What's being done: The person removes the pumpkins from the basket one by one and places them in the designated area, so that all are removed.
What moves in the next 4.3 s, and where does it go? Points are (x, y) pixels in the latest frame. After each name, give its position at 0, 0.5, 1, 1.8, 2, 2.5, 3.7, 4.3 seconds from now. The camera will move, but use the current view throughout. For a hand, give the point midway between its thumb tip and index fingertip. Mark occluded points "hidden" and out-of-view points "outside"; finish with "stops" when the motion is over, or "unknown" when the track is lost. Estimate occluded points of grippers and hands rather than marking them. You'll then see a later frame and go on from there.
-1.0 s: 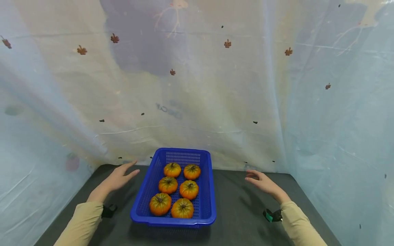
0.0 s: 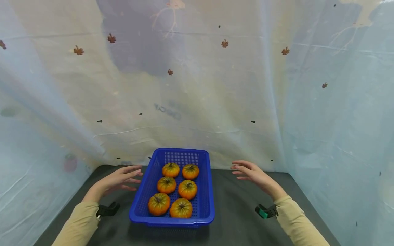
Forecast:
left hand: (137, 170) (141, 176) (143, 179) (143, 179) unknown
right hand: (232, 166) (221, 167) (209, 166) (193, 165) (189, 166) (185, 167) (179, 175) (179, 182)

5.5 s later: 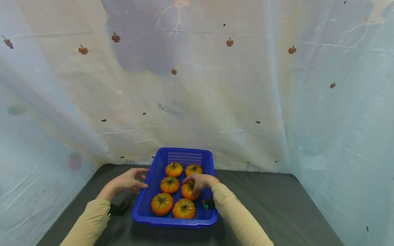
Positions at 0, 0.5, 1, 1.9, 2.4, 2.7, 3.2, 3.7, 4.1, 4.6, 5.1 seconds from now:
small orange pumpkin: (191, 191) (190, 191) (189, 189) (204, 173) (221, 171) (230, 173) (237, 179) (236, 184) stops
right hand: (185, 191) (185, 192) (184, 190) (199, 172) (216, 170) (224, 172) (232, 179) stops

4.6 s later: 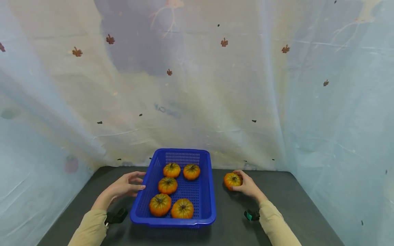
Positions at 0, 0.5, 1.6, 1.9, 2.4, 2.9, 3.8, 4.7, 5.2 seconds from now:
right hand: (230, 180) (229, 180) (230, 179) (231, 176) (230, 170) (219, 167) (195, 170) (181, 181) (177, 191)

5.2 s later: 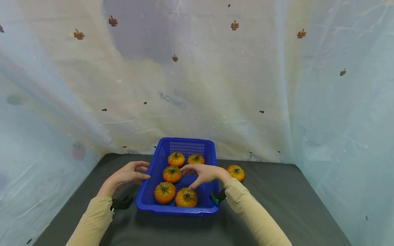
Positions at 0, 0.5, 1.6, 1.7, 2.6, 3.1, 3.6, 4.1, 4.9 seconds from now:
small orange pumpkin: (186, 198) (186, 198) (187, 199) (187, 199) (188, 196) (190, 188) (198, 175) (216, 164) (239, 164)
right hand: (181, 181) (179, 185) (182, 193) (182, 194) (183, 192) (186, 181) (195, 167) (215, 157) (239, 158)

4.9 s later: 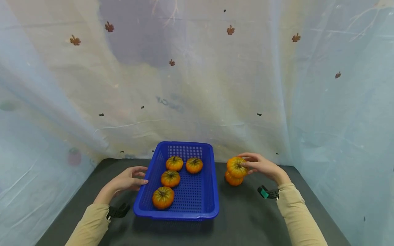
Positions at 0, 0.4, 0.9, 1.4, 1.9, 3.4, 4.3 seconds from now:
small orange pumpkin: (237, 167) (248, 170) (256, 173) (258, 177) (255, 180) (250, 179) (250, 179)
right hand: (238, 161) (249, 164) (258, 168) (260, 172) (257, 175) (254, 175) (252, 157)

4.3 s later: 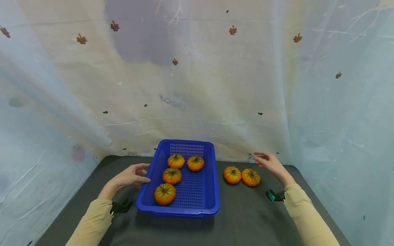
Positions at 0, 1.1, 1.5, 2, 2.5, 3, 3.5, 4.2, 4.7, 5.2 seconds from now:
right hand: (253, 156) (219, 145) (210, 149) (201, 153) (194, 156) (189, 159) (186, 158) (187, 153) (187, 151) (185, 157)

